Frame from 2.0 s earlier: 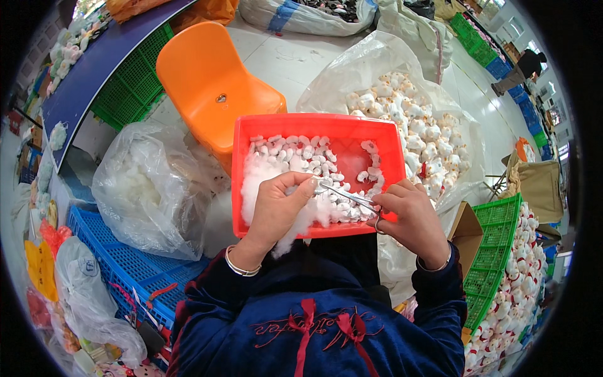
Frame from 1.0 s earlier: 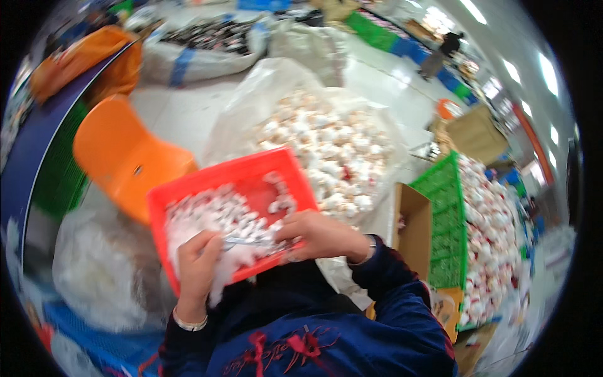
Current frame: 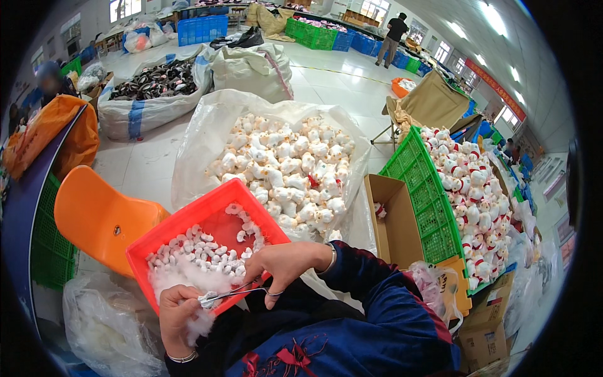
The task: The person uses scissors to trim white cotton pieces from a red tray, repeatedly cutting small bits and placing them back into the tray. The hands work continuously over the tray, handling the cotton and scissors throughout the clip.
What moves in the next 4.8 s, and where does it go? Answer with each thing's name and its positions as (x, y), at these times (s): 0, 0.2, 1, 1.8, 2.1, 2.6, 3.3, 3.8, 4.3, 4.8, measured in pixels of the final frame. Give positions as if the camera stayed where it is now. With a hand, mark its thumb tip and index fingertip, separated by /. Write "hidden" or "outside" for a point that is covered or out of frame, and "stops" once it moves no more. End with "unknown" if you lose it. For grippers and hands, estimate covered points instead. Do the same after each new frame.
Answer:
metal scissor-style forceps: (237, 292) (236, 295) (235, 294) (241, 296) (239, 295) (237, 289) (244, 275) (239, 265) (235, 252) (224, 266)
small white fabric toy piece: (207, 301) (206, 303) (201, 304) (203, 306) (207, 304) (190, 294) (215, 284) (205, 271) (191, 263) (193, 267)
wad of white cotton stuffing: (199, 320) (197, 324) (198, 327) (200, 324) (202, 323) (193, 317) (204, 318) (207, 301) (203, 294) (205, 292)
left hand: (197, 301)/(196, 299) (199, 304)/(198, 302) (202, 304)/(204, 301) (203, 305)/(208, 301) (206, 306)/(212, 298) (189, 297)/(194, 297) (211, 282)/(214, 285) (197, 269)/(202, 267) (185, 269)/(190, 266) (182, 265)/(188, 262)
right hand: (270, 306)/(248, 286) (272, 308)/(248, 287) (265, 308)/(264, 293) (273, 308)/(274, 293) (271, 307)/(274, 291) (273, 301)/(278, 283) (275, 279)/(274, 265) (267, 277)/(268, 262) (259, 272)/(251, 255) (254, 279)/(246, 267)

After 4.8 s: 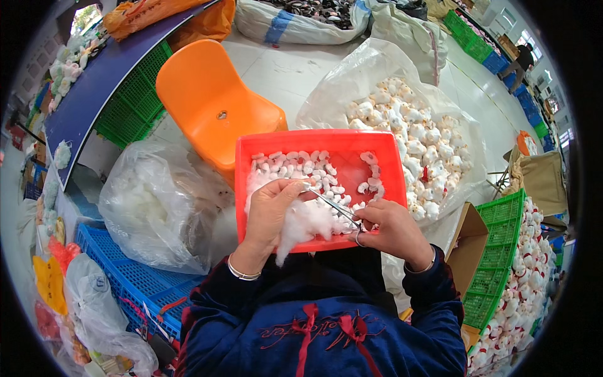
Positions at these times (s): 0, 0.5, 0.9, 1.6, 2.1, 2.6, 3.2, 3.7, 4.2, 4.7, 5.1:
metal scissor-style forceps: (337, 207) (340, 208) (344, 209) (343, 213) (332, 230) (331, 235) (330, 241) (329, 244) (332, 243) (365, 227) (357, 224)
small white fabric toy piece: (307, 191) (309, 192) (310, 192) (312, 198) (302, 224) (301, 228) (295, 232) (292, 233) (293, 232) (330, 210) (324, 214)
wad of white cotton stuffing: (303, 222) (303, 224) (304, 225) (308, 227) (288, 246) (288, 251) (278, 256) (268, 257) (278, 248) (288, 237) (294, 231)
left hand: (298, 184)/(305, 184) (304, 187)/(311, 187) (302, 187)/(309, 186) (306, 195)/(309, 202) (295, 220)/(299, 220) (301, 218)/(303, 217) (297, 232)/(298, 229) (294, 232)/(294, 231) (292, 234)/(296, 233) (313, 221)/(328, 199) (321, 211)/(327, 211)
right hand: (358, 236)/(357, 221) (358, 236)/(357, 221) (359, 232)/(358, 217) (356, 242)/(356, 219) (352, 261)/(342, 228) (351, 265)/(354, 247) (348, 270)/(350, 258) (347, 273)/(350, 263) (346, 270)/(353, 260) (381, 257)/(385, 243) (379, 248)/(385, 233)

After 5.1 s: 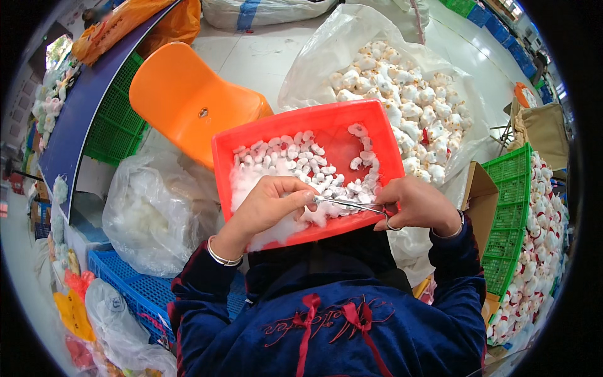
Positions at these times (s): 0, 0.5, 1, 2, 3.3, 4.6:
metal scissor-style forceps: (353, 205) (341, 196) (342, 196) (336, 200) (308, 212) (337, 198)
small white fabric toy piece: (314, 201) (299, 175) (302, 183) (271, 156) (243, 159) (292, 189)
wad of white cotton stuffing: (281, 226) (301, 211) (301, 211) (288, 206) (278, 207) (285, 215)
left hand: (310, 199)/(317, 197) (302, 177)/(299, 174) (297, 184)/(299, 176) (260, 155)/(269, 156) (227, 161)/(239, 151) (290, 192)/(295, 188)
right hand: (380, 229)/(385, 211) (361, 231)/(372, 220) (365, 223)/(373, 214) (353, 240)/(355, 210) (331, 232)/(325, 209) (356, 217)/(351, 198)

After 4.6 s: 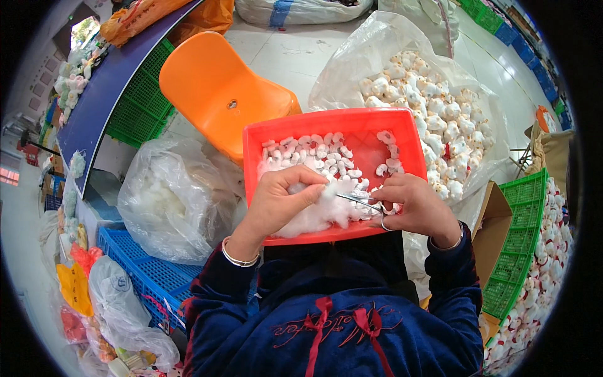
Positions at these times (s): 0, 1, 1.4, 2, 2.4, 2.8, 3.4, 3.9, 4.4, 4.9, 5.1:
metal scissor-style forceps: (362, 202) (358, 194) (361, 190) (354, 193) (360, 188) (354, 187) (352, 193) (352, 197) (348, 188) (348, 195) (354, 199)
small white fabric toy piece: (320, 188) (306, 178) (308, 175) (307, 172) (296, 176) (310, 176) (300, 178) (298, 181) (301, 178) (307, 179) (312, 190)
left hand: (318, 190)/(323, 187) (307, 180)/(309, 175) (306, 176)/(311, 174) (309, 173)/(316, 170) (308, 177)/(307, 171) (321, 188)/(325, 186) (303, 178)/(307, 173) (302, 187)/(304, 176) (304, 184)/(304, 172) (305, 183)/(311, 175) (307, 192)/(310, 182)
right hand: (378, 222)/(375, 203) (386, 215)/(379, 175) (380, 209)/(378, 189) (364, 216)/(362, 194) (380, 217)/(377, 182) (369, 209)/(367, 188) (371, 217)/(369, 194) (374, 218)/(372, 190) (371, 214)/(371, 191) (361, 221)/(361, 200) (370, 219)/(366, 197)

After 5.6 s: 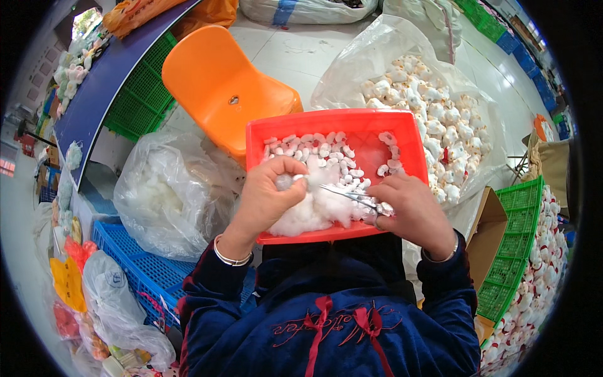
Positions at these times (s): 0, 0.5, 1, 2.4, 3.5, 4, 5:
metal scissor-style forceps: (354, 197) (351, 187) (348, 200) (351, 195) (360, 192) (359, 182) (357, 190)
small white fabric toy piece: (301, 179) (305, 173) (308, 196) (306, 182) (321, 186) (318, 172) (323, 183)
left hand: (303, 183)/(303, 177) (304, 177)/(305, 170) (305, 196)/(308, 191) (308, 183)/(309, 176) (317, 187)/(320, 182) (310, 173)/(312, 170) (320, 183)/(323, 177)
right hand: (376, 218)/(370, 192) (371, 214)/(370, 191) (371, 218)/(365, 196) (371, 225)/(366, 190) (384, 211)/(376, 191) (385, 205)/(381, 180) (382, 211)/(375, 188)

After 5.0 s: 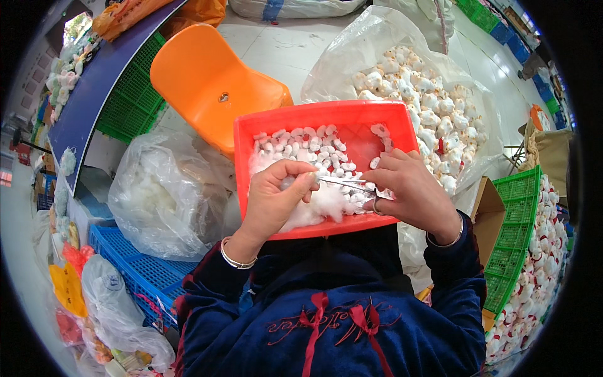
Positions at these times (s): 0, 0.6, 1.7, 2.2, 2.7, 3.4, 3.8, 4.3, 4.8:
metal scissor-style forceps: (350, 184) (347, 181) (344, 186) (328, 206) (319, 190) (339, 181) (334, 186) (343, 185) (349, 182)
small white fabric toy piece: (314, 177) (310, 172) (304, 175) (307, 167) (294, 162) (297, 160) (295, 161) (310, 167) (302, 173)
left hand: (310, 177)/(314, 171) (300, 171)/(305, 166) (305, 178)/(309, 166) (304, 173)/(307, 161) (298, 170)/(303, 156) (299, 169)/(302, 163) (297, 170)/(298, 159) (304, 180)/(309, 166) (299, 180)/(307, 166)
right hand: (376, 205)/(368, 182) (367, 205)/(364, 172) (371, 214)/(365, 190) (326, 244)/(333, 240) (319, 220)/(328, 201) (346, 217)/(353, 180) (345, 219)/(349, 192) (354, 215)/(356, 193) (368, 215)/(368, 183)

